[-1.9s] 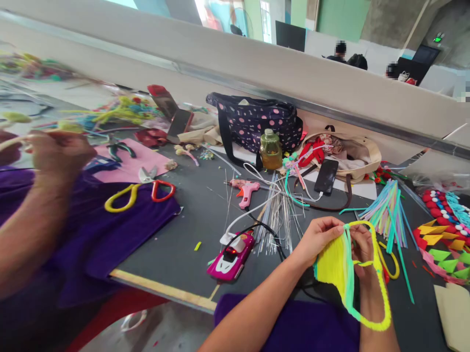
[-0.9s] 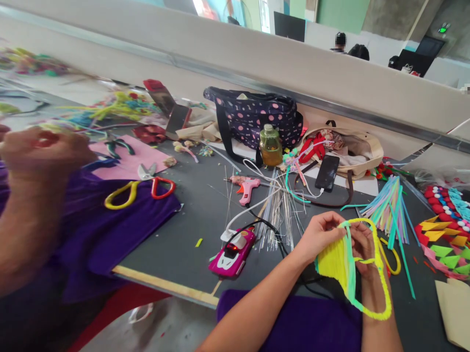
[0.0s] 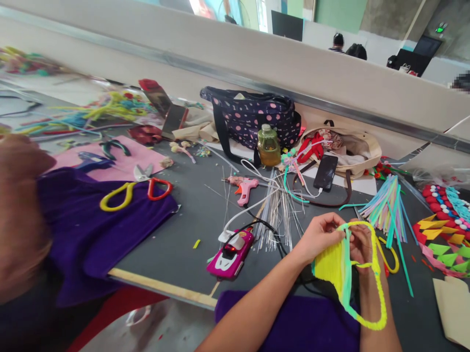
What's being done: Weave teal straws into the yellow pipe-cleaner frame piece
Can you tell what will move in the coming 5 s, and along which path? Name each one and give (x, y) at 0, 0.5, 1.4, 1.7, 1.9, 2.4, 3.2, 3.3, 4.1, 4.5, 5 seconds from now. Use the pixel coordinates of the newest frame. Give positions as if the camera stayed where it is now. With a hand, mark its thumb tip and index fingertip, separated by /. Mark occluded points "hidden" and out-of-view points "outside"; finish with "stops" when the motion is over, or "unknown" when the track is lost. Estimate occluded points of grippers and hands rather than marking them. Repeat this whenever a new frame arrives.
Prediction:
yellow and teal woven pipe-cleaner frame: (346, 270) (351, 259) (343, 228) (341, 227) (339, 225) (339, 227) (335, 225) (333, 225) (341, 223) (347, 224) (352, 227)
left hand: (351, 234)/(345, 231) (348, 229)/(346, 225) (335, 215)/(329, 213) (337, 216)/(329, 217) (332, 213)/(326, 215) (333, 215)/(331, 212) (326, 209)/(325, 210) (325, 208)/(324, 209) (325, 206)/(318, 208) (332, 214)/(326, 219) (328, 218)/(324, 221)

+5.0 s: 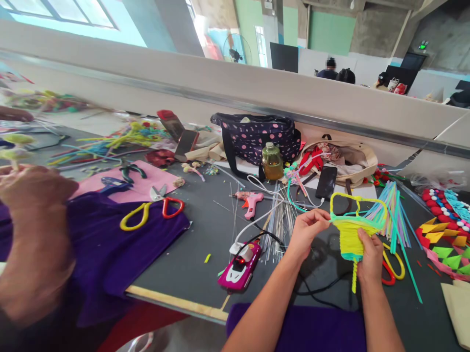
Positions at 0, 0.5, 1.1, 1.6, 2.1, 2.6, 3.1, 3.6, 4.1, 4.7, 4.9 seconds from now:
yellow and teal woven pipe-cleaner frame: (353, 232) (351, 232) (349, 233) (345, 234) (346, 232) (344, 236) (343, 232) (346, 235) stops
left hand: (330, 223)/(327, 227) (326, 216)/(323, 219) (323, 212)/(319, 215) (323, 215)/(320, 215) (326, 213)/(324, 216) (325, 213)/(324, 215) (322, 213)/(320, 214) (328, 216)/(325, 218) (327, 215)/(325, 217) (326, 216)/(326, 219) (326, 213)/(325, 216)
right hand: (360, 230)/(358, 232) (357, 230)/(354, 232) (354, 230)/(351, 230) (350, 233)/(348, 234) (347, 234)/(347, 242) (369, 226)/(362, 228) (362, 227)/(361, 233) (352, 231)/(351, 224) (352, 229)/(350, 226) (351, 231)/(351, 228) (350, 231)/(351, 230)

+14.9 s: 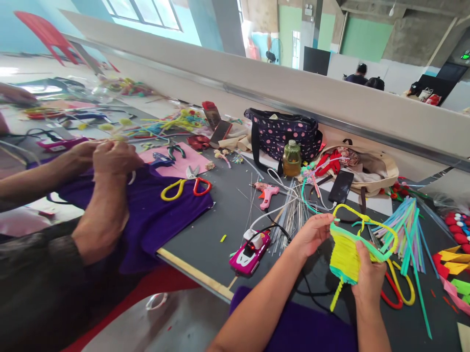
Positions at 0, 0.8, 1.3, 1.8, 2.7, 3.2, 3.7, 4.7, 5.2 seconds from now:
right hand: (359, 242)/(358, 242) (357, 248)/(356, 249) (359, 248)/(357, 249) (362, 247)/(363, 248) (359, 250)/(356, 252) (358, 249)/(355, 251) (358, 250)/(355, 251) (362, 242)/(359, 244) (356, 251)/(354, 253)

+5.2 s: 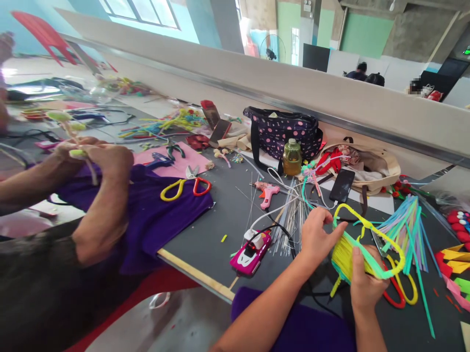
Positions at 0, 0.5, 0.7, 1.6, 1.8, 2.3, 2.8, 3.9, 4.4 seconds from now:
left hand: (343, 223)/(332, 226) (339, 221)/(332, 226) (339, 220)/(332, 226) (336, 219)/(333, 225) (337, 219)/(334, 226) (338, 219)/(339, 219) (341, 220)/(338, 221) (336, 220)/(336, 221) (335, 217)/(333, 220)
right hand: (358, 250)/(356, 252) (356, 252)/(354, 253) (356, 252)/(354, 253) (362, 247)/(361, 247) (363, 247)/(363, 246) (362, 249)/(361, 251) (355, 253)/(353, 255) (362, 243)/(360, 247) (361, 242)/(359, 243)

